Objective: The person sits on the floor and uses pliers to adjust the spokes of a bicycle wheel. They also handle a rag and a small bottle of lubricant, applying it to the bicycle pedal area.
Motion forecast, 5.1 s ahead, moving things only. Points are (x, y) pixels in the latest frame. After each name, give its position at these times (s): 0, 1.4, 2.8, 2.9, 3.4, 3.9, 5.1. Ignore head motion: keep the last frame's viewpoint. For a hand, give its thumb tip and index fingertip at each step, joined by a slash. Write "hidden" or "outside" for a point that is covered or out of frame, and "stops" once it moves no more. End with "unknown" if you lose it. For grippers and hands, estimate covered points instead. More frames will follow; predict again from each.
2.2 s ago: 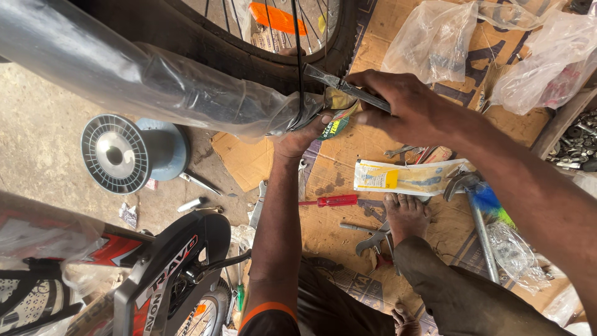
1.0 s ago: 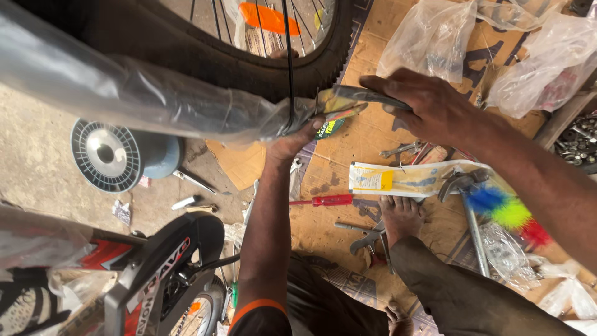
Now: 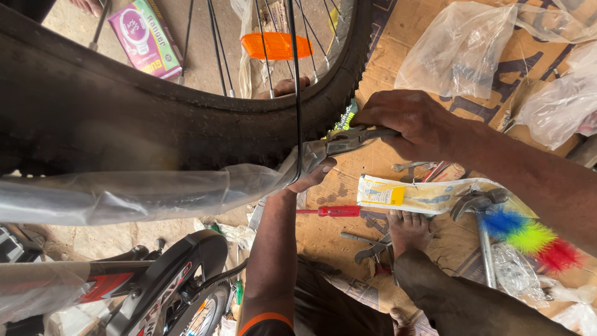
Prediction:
metal pliers: (359, 136) (384, 119) (399, 88) (458, 87) (362, 133) (339, 137) (506, 81)
bicycle front wheel with plastic-wrapped mudguard: (196, 131) (239, 53) (251, 41) (238, 49) (214, 100) (210, 111) (217, 109)
green printed mud flap: hidden (370, 123) (377, 113) (371, 120) (369, 139) (365, 137) (368, 146)
left hand: (336, 157)/(329, 144) (352, 126)/(343, 119) (329, 109)/(343, 104) (342, 126)/(339, 117) (338, 166)/(329, 145) (340, 169)/(335, 133) (335, 167)/(323, 142)
right hand: (374, 131)/(356, 121) (460, 154)/(409, 101) (436, 108)/(445, 75) (433, 113)/(433, 118) (401, 122)/(363, 104) (376, 109)/(328, 110) (452, 143)/(424, 106)

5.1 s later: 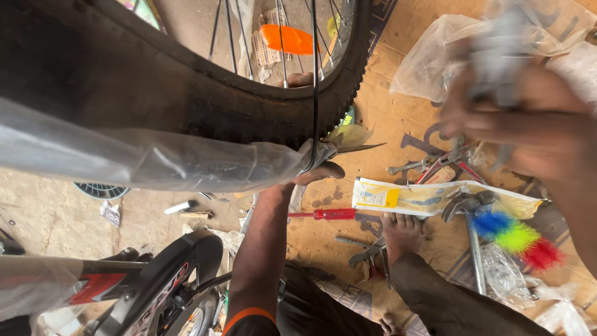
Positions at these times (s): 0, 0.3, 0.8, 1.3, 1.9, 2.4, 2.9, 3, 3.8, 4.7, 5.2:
metal pliers: (502, 70) (443, 99) (349, 129) (355, 134) (340, 126) (357, 125) (342, 125) (339, 127) (347, 121) (348, 118) (342, 123)
bicycle front wheel with plastic-wrapped mudguard: (210, 107) (208, 110) (207, 118) (217, 115) (212, 111) (221, 109) (203, 123) (202, 126) (204, 123) (206, 113) (208, 102)
green printed mud flap: (361, 147) (363, 143) (370, 146) (367, 144) (365, 142) (367, 143) (368, 143) (366, 144) (369, 141) (370, 137) (371, 136)
left hand: (328, 168)/(317, 143) (335, 173)/(320, 146) (332, 169)/(321, 143) (332, 166)/(323, 140) (334, 168)/(326, 139) (338, 170)/(330, 138) (337, 171)/(331, 137) (338, 170)/(331, 135) (339, 171)/(332, 134) (339, 170)/(332, 130) (340, 164)/(331, 132)
right hand: (451, 131)/(423, 97) (423, 142)/(393, 109) (377, 88)/(324, 83) (383, 99)/(337, 88) (360, 94)/(314, 84) (374, 92)/(345, 87) (368, 96)/(317, 78) (359, 93)/(309, 83) (385, 91)/(337, 72) (370, 81)/(324, 79) (361, 83)/(362, 76)

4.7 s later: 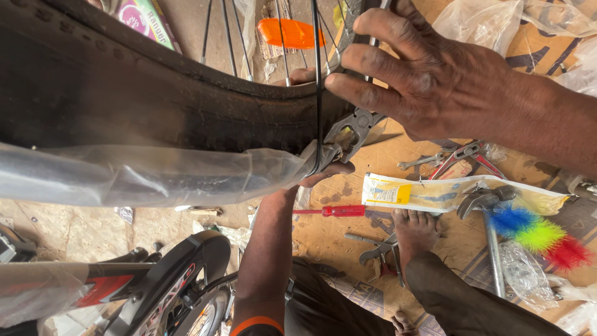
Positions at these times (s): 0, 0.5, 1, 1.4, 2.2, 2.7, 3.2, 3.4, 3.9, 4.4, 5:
metal pliers: (360, 121) (353, 127) (365, 124) (365, 115) (373, 116) (354, 129) (350, 116) (370, 106) (462, 121) (392, 71) (416, 82)
bicycle front wheel with plastic-wrapped mudguard: (210, 114) (212, 102) (230, 83) (224, 85) (232, 77) (222, 88) (241, 59) (267, 62) (314, 51) (295, 58) (285, 69)
green printed mud flap: (382, 138) (383, 136) (383, 134) (383, 133) hidden hidden (376, 123) (373, 128) (350, 110) (341, 131) (343, 132)
left hand: (349, 172)/(342, 130) (350, 166)/(340, 132) (355, 166)/(347, 131) (355, 165)/(350, 128) (357, 160)/(345, 137) (350, 156)/(347, 130) (347, 143)/(350, 130) (343, 143)/(319, 107) (286, 139)/(275, 119) (311, 130)/(301, 106) (305, 140)/(297, 104)
right hand: (385, 81)/(334, 80) (374, 83)/(376, 76) (379, 73)/(366, 73) (395, 77)/(352, 71) (394, 85)/(370, 76) (360, 86)/(355, 70) (380, 80)/(379, 87) (417, 98)/(383, 84) (455, 122)/(442, 107) (363, 117)/(349, 91) (384, 85)/(382, 61)

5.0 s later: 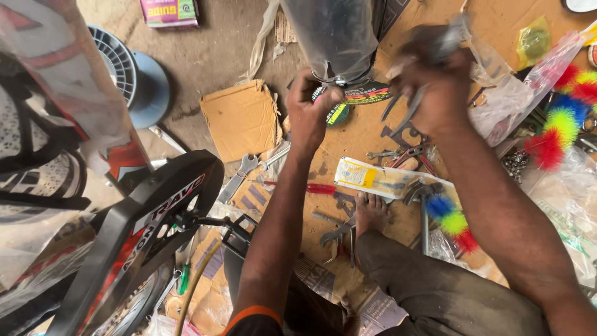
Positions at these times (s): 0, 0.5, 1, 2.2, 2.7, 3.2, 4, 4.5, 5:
metal pliers: (431, 65) (433, 138) (407, 97) (401, 87) (388, 88) (423, 138) (266, 68) (284, 58) (290, 57)
bicycle front wheel with plastic-wrapped mudguard: (336, 33) (318, 28) (260, 78) (255, 90) (286, 53) (347, 42) (401, 41) (402, 34) (398, 27)
left hand: (338, 89)/(330, 67) (360, 113)/(351, 82) (349, 142)/(353, 119) (347, 150)/(351, 125) (354, 146)/(356, 120) (359, 165)/(364, 159) (229, 39)/(263, 45) (226, 26)/(239, 31) unknown
right hand: (409, 62)/(411, 45) (422, 142)/(411, 140) (446, 95)/(417, 51) (444, 56)/(408, 41) (424, 48)/(415, 49) (398, 138)/(393, 130) (412, 6)/outside (400, 9)/(399, 3) (396, 9)/(394, 4)

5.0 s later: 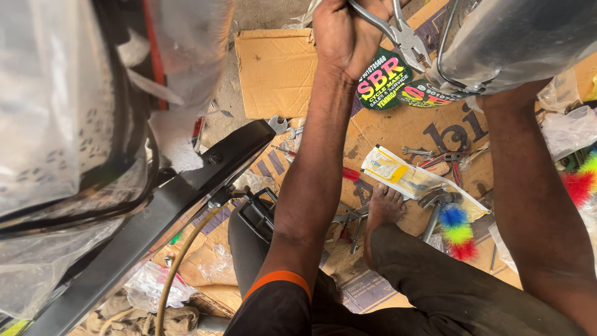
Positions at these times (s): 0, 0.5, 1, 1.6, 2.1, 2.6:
metal pliers: (403, 39) (408, 40) (413, 41) (419, 43) (371, 102) (416, 118)
bicycle front wheel with plastic-wrapped mudguard: (513, 39) (511, 33) (510, 30) (518, 32) (509, 27) (490, 38)
green printed mud flap: (427, 96) (428, 92) (427, 90) (430, 96) (465, 96) (468, 110)
right hand: (522, 17)/(520, 10) (520, 13)/(518, 6) (516, 12)/(513, 5) (517, 15)/(514, 8) (525, 98)/(532, 75) (504, 102)/(511, 83)

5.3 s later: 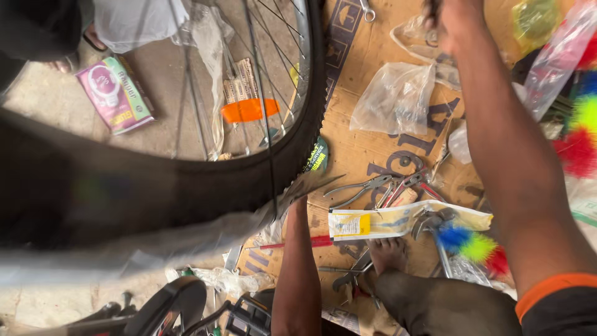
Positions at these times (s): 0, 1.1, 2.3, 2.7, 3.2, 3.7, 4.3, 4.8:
green printed mud flap: (315, 155) outside (289, 329) outside outside outside (219, 326) (218, 318)
left hand: (302, 178)/(295, 177) outside (264, 329)/(256, 322) outside/(253, 330) outside outside outside outside

